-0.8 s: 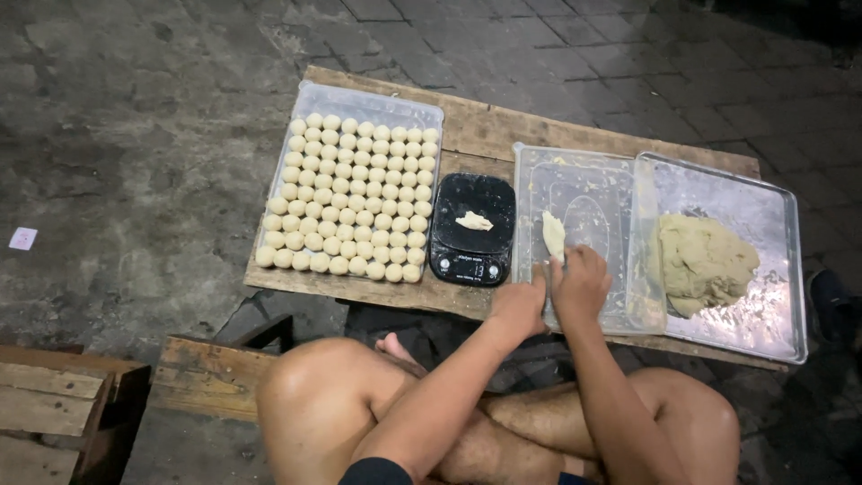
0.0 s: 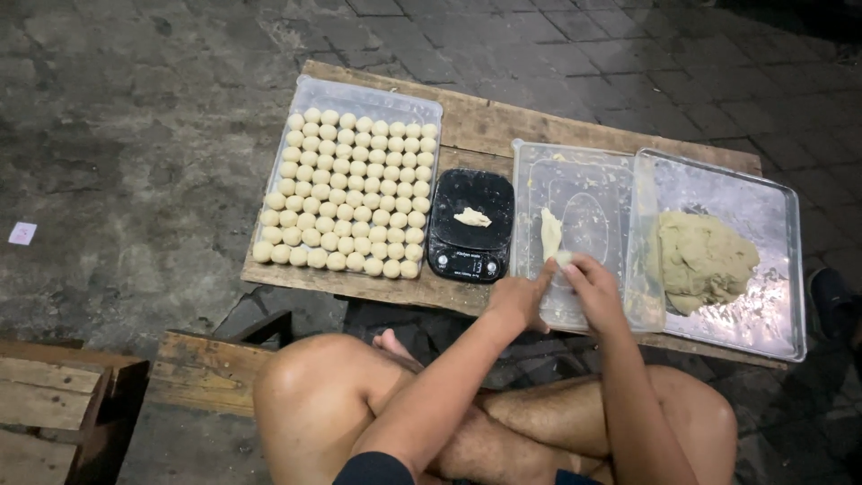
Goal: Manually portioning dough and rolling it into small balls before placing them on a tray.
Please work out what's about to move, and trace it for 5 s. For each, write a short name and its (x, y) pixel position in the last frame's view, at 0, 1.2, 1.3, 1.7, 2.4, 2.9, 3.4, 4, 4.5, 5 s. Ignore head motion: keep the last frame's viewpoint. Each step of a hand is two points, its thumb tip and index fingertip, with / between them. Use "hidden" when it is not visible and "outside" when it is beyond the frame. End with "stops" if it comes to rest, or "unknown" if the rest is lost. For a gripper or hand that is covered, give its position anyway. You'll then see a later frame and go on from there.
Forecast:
small dough portion: (473, 217) (473, 217) (473, 217) (473, 217) (528, 232) (525, 331) (553, 357) hidden hidden hidden
left hand: (548, 333)/(551, 266) (531, 296)/(528, 302) (532, 298)/(529, 302) (535, 300)/(531, 302) (542, 292)/(540, 287) (520, 298)/(537, 309) (542, 312)/(565, 300) (559, 325)/(580, 303) (514, 304)/(570, 282) (549, 324)/(571, 316)
right hand: (569, 266)/(562, 262) (512, 205)/(507, 200) (513, 208)/(509, 201) (485, 214)/(488, 199) (515, 244)/(542, 219) (535, 352)/(559, 294) (587, 383)/(587, 305) (608, 371)/(623, 295) (570, 400)/(596, 326) (564, 384)/(597, 317)

